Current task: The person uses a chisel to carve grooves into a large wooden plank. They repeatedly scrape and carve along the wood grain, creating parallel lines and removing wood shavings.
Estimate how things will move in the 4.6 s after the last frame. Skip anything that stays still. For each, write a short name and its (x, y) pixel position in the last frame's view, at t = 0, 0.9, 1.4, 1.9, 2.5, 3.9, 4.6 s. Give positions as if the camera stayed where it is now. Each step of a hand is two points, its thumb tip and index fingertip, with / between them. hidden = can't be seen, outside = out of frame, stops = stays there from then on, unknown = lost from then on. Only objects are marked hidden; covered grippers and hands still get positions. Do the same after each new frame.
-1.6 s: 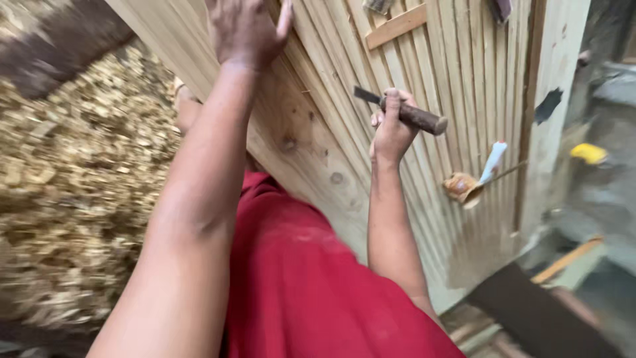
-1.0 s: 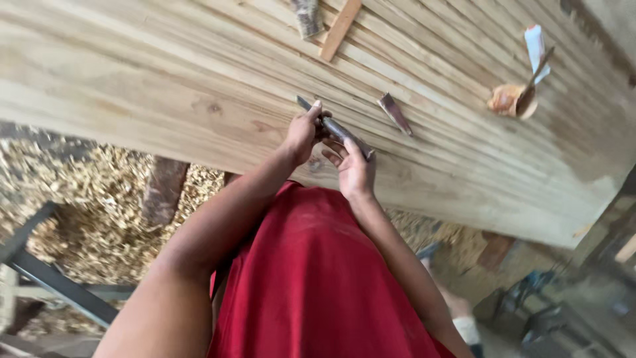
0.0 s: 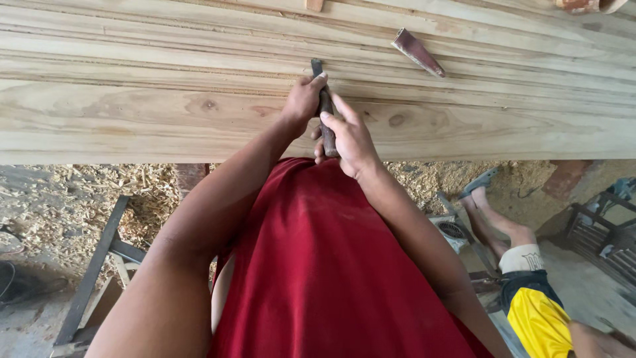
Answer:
right hand: (325, 114)/(323, 89) (322, 121)/(328, 90) (324, 123)/(329, 93) (334, 128)/(334, 99) (323, 118)/(323, 92) (338, 119)/(330, 97) (321, 129)/(325, 98)

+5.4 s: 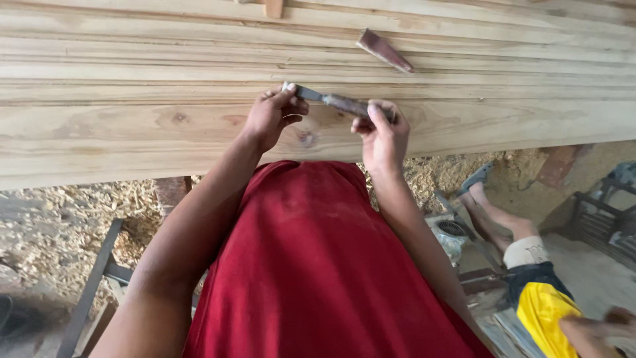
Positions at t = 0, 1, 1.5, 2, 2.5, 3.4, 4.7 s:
wood-handled chisel: (340, 102) (398, 100) (412, 107) (440, 114) (437, 117) (494, 26) outside
folded reddish-brown sandpaper: (385, 51) (385, 51) (352, 47) (275, 48) (215, 74) hidden hidden
left hand: (290, 86)/(293, 100) (358, 102)/(368, 107) (347, 79)/(370, 50) (273, 66)/(279, 48) (290, 95)/(288, 61) (273, 51)/(225, 36) (281, 55)/(241, 45)
right hand: (374, 107)/(373, 103) (421, 85)/(403, 93) (436, 102)/(421, 104) (464, 113)/(444, 111) (467, 115)/(450, 117) (515, 8)/(497, 24) outside

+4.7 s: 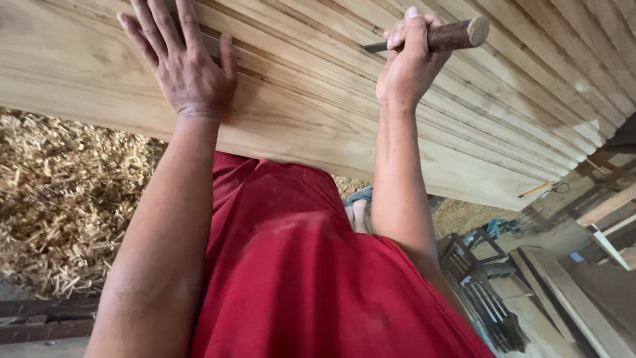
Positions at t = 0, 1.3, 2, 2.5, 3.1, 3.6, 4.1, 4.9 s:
wood-handled chisel: (425, 39) (453, 27) (433, 49) (422, 50) (434, 16) (428, 6) outside (437, 38)
right hand: (412, 14)/(412, 35) (439, 3)/(445, 23) (434, 21)/(426, 44) (419, 24)/(412, 43) outside/(416, 18) unknown

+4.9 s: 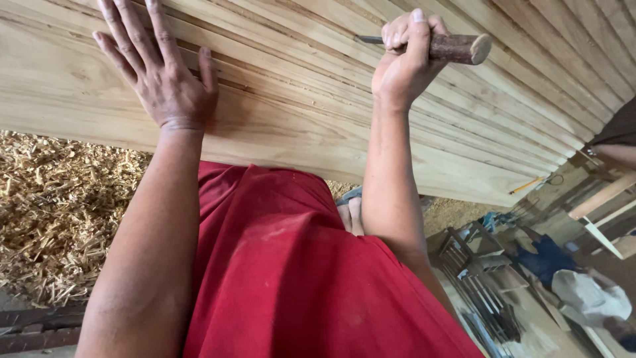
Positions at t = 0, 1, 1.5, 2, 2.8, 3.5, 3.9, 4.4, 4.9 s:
wood-handled chisel: (422, 45) (418, 12) (410, 9) (416, 7) (420, 13) (411, 2) (433, 34) (411, 60) (423, 15)
right hand: (420, 15)/(414, 42) outside/(408, 13) outside outside outside/(410, 14) outside outside/(424, 23) (409, 32)/(403, 46) outside/(416, 6)

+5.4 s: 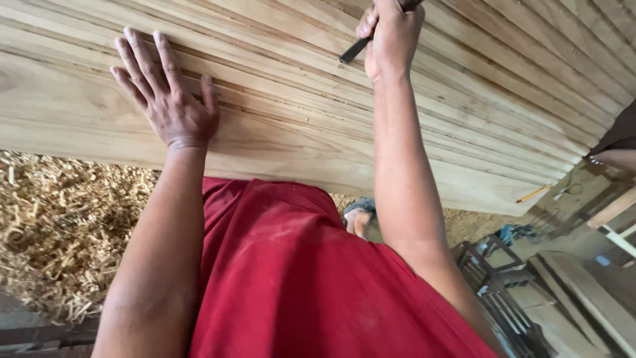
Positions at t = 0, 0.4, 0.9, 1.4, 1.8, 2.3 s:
wood-handled chisel: (386, 25) (421, 75) (408, 116) (329, 136) (325, 132) (321, 129)
left hand: (206, 74)/(153, 33) (238, 76)/(214, 32) (318, 132)/(321, 125) (329, 103)/(335, 119) (331, 102)/(328, 123) (325, 98)/(325, 124)
right hand: outside/(383, 12) (408, 51)/(412, 68) (400, 105)/(399, 102) (310, 173)/(338, 128) (326, 156)/(327, 136) (320, 148)/(321, 132)

